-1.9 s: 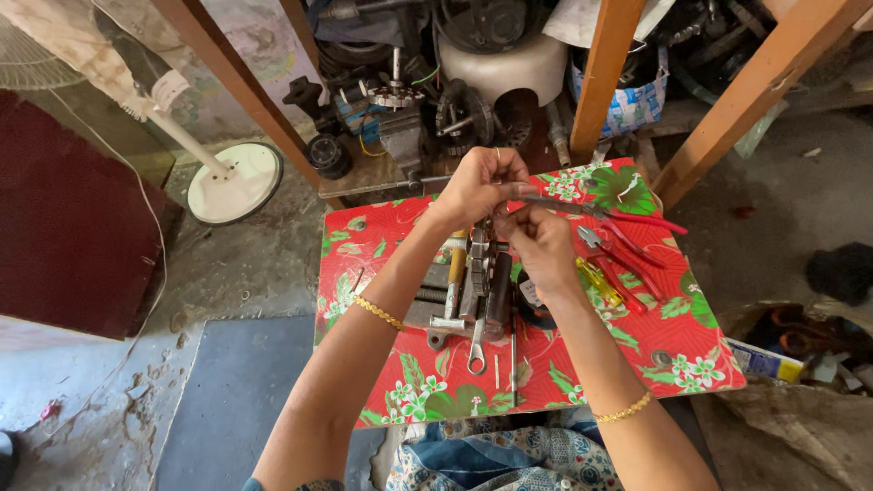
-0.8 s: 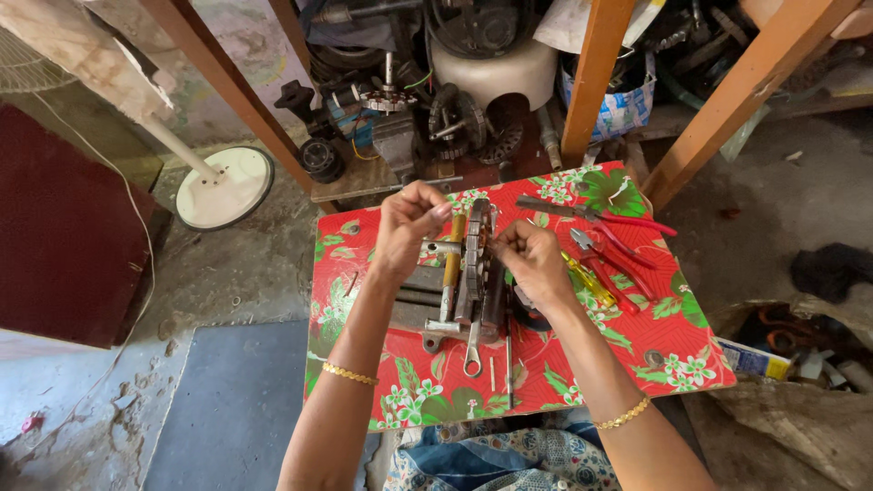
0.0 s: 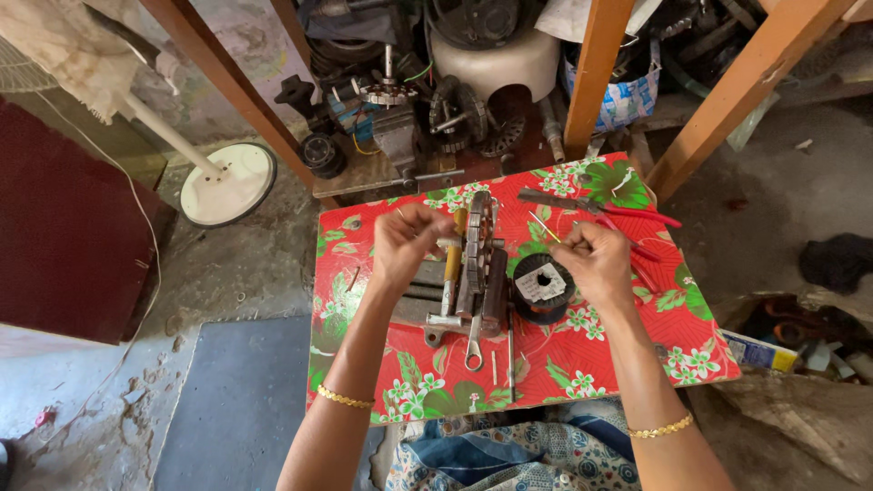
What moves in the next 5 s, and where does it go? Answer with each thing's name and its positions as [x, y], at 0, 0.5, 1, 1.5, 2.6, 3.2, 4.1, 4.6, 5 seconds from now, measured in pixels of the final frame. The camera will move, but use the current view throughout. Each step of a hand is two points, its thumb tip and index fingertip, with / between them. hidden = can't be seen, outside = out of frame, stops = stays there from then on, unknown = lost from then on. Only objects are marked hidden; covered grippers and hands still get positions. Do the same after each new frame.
thin copper winding wire: [505, 239] [564, 216] [507, 201] [486, 211] [509, 242] [515, 266] stops
round metal fan stator: [479, 236] [479, 236] [479, 236] [479, 236] [479, 236] [490, 225] [478, 239] [470, 261] [440, 264]
left hand: [450, 224]/[451, 222] [517, 230]/[527, 224] [521, 178]/[518, 180] [470, 179]/[468, 185] [444, 213]/[441, 206] [492, 231]/[470, 224] [487, 246]/[462, 245] [490, 257]/[447, 235] [491, 260]/[452, 237]
right hand: [552, 248]/[564, 254] [596, 225]/[608, 234] [503, 222]/[512, 227] [498, 231]/[504, 241] [540, 255]/[549, 261] [531, 260]/[541, 257] [530, 254]/[543, 256] stops

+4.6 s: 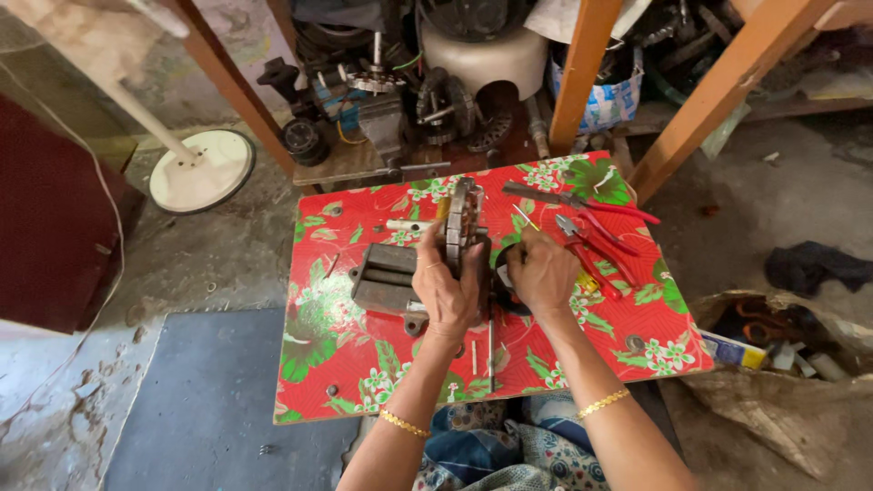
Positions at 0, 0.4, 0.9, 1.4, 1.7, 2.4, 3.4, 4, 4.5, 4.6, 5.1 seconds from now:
thin copper winding wire: [502, 251] [499, 250] [498, 247] [506, 245] [510, 234] [487, 243] [490, 245] [490, 243] [489, 239] [496, 228] [459, 210]
right hand: [514, 247]/[525, 246] [511, 245]/[524, 248] [509, 245]/[524, 252] [517, 241]/[529, 247] [525, 241]/[532, 218] [495, 246]/[503, 252] [498, 244]/[506, 251] [497, 246]/[506, 253] [496, 238]/[502, 246] [499, 228]/[506, 237] [465, 205]/[478, 216]

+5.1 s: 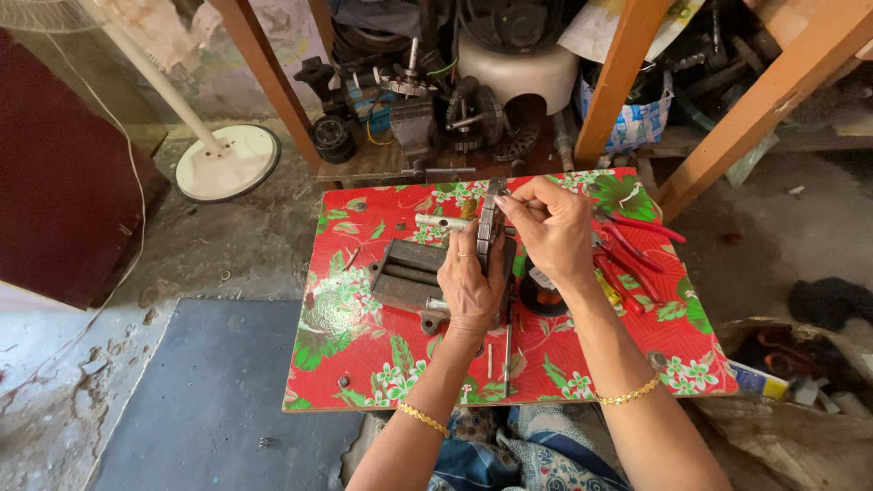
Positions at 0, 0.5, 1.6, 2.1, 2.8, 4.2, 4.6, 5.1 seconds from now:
thin copper winding wire: [496, 200] [472, 200] [460, 240] [479, 230] [513, 234] [477, 204] [453, 210] [415, 225]
round metal fan stator: [490, 222] [483, 241] [494, 212] [491, 202] [492, 223] [486, 231] [481, 249] [493, 207]
left hand: [497, 239]/[476, 217] [497, 243]/[473, 218] [493, 249]/[475, 235] [491, 244]/[474, 225] [505, 240]/[474, 225] [504, 243]/[475, 221] [502, 244]/[457, 223] [495, 257]/[472, 242]
right hand: [503, 196]/[515, 209] [470, 191]/[485, 197] [461, 245]/[467, 240] [483, 231]/[486, 224] [519, 237]/[525, 242] [477, 200]/[494, 196] [463, 206]/[470, 202] [433, 250]/[422, 227]

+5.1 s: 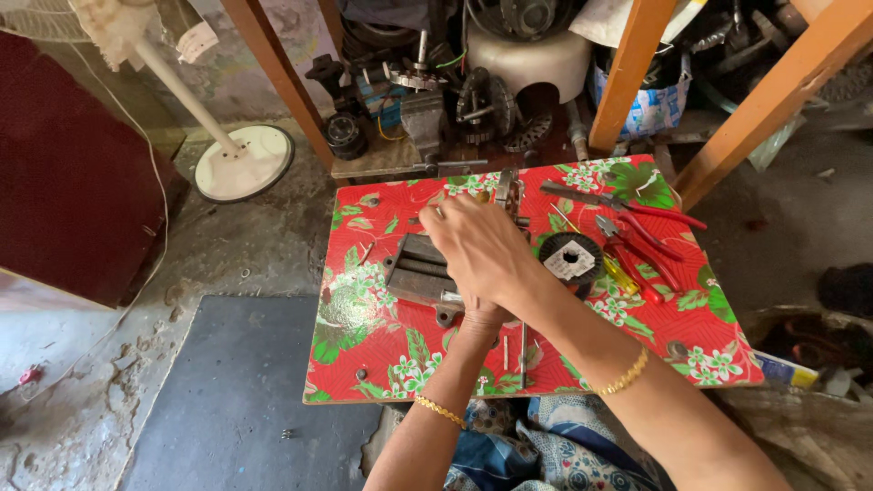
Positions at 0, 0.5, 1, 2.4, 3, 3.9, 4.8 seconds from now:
thin copper winding wire: [431, 218] [468, 207] [485, 225] [519, 224] [522, 223] [533, 191] [480, 193]
round metal fan stator: [509, 199] [498, 247] [497, 246] [510, 218] [506, 216] [511, 208] [503, 229]
left hand: [511, 250]/[489, 235] [516, 239]/[482, 208] [512, 243]/[485, 209] [527, 261]/[493, 211] [491, 245]/[481, 233] [515, 231]/[493, 208] [514, 235]/[485, 208]
right hand: [450, 243]/[437, 220] [473, 205]/[468, 198] [496, 226]/[493, 218] [526, 224]/[532, 222] [528, 223]/[534, 223] [543, 189]/[554, 199] [483, 186]/[497, 181]

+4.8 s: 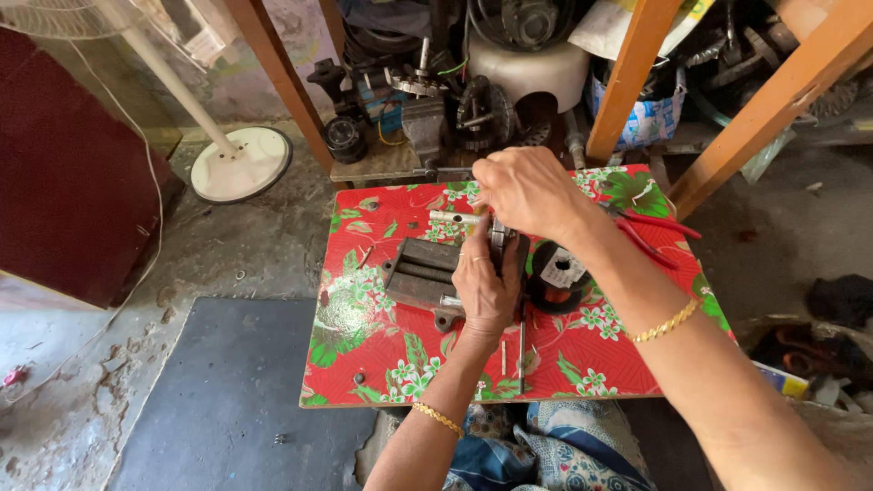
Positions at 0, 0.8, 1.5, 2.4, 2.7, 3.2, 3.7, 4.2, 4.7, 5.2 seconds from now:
thin copper winding wire: [477, 199] [455, 232] [513, 233] [546, 196] [541, 169] [500, 188] [492, 189] [456, 224] [499, 231] [540, 231]
round metal fan stator: [499, 235] [507, 210] [506, 216] [509, 214] [506, 216] [502, 222] [504, 222] [510, 198] [508, 209] [509, 214]
left hand: [511, 241]/[482, 214] [504, 250]/[469, 228] [520, 252]/[492, 232] [511, 246]/[486, 219] [510, 246]/[489, 215] [505, 250]/[488, 217] [507, 250]/[488, 217] [512, 250]/[485, 223] [513, 248]/[488, 221] [511, 244]/[482, 208]
right hand: [480, 193]/[494, 187] [456, 256]/[469, 241] [522, 230]/[528, 227] [559, 199]/[567, 205] [546, 165]/[561, 176] [501, 185]/[509, 184] [491, 188]/[499, 186] [472, 249]/[476, 247] [506, 228]/[517, 231] [548, 228]/[556, 238]

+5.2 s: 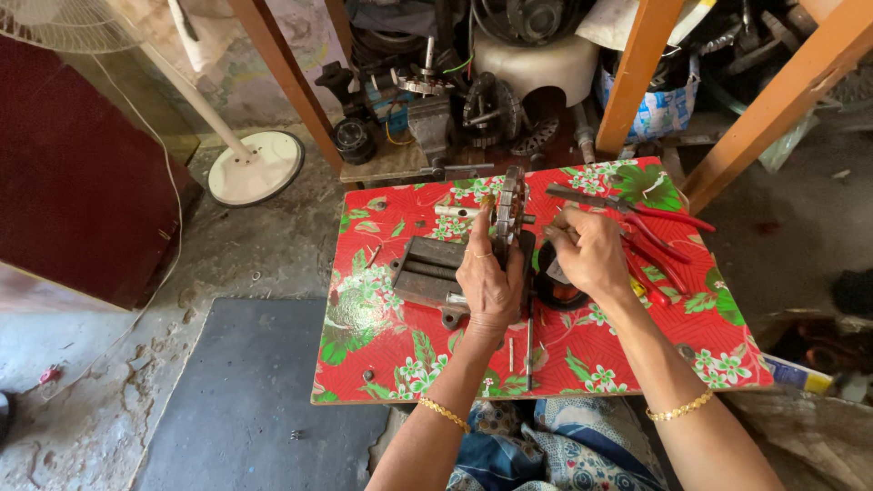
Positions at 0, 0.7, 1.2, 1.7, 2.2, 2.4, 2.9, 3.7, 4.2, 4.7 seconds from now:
thin copper winding wire: [543, 229] [539, 208] [539, 169] [495, 165] [474, 167] [485, 159] [474, 169] [521, 168] [506, 147] [512, 158]
right hand: [551, 226]/[559, 235] [548, 198]/[551, 212] [544, 158]/[547, 173] [494, 157]/[503, 167] [475, 159]/[489, 169] [480, 152]/[494, 160] [476, 161]/[490, 170] [522, 162]/[526, 174] [508, 136]/[511, 147] [514, 148]/[518, 159]

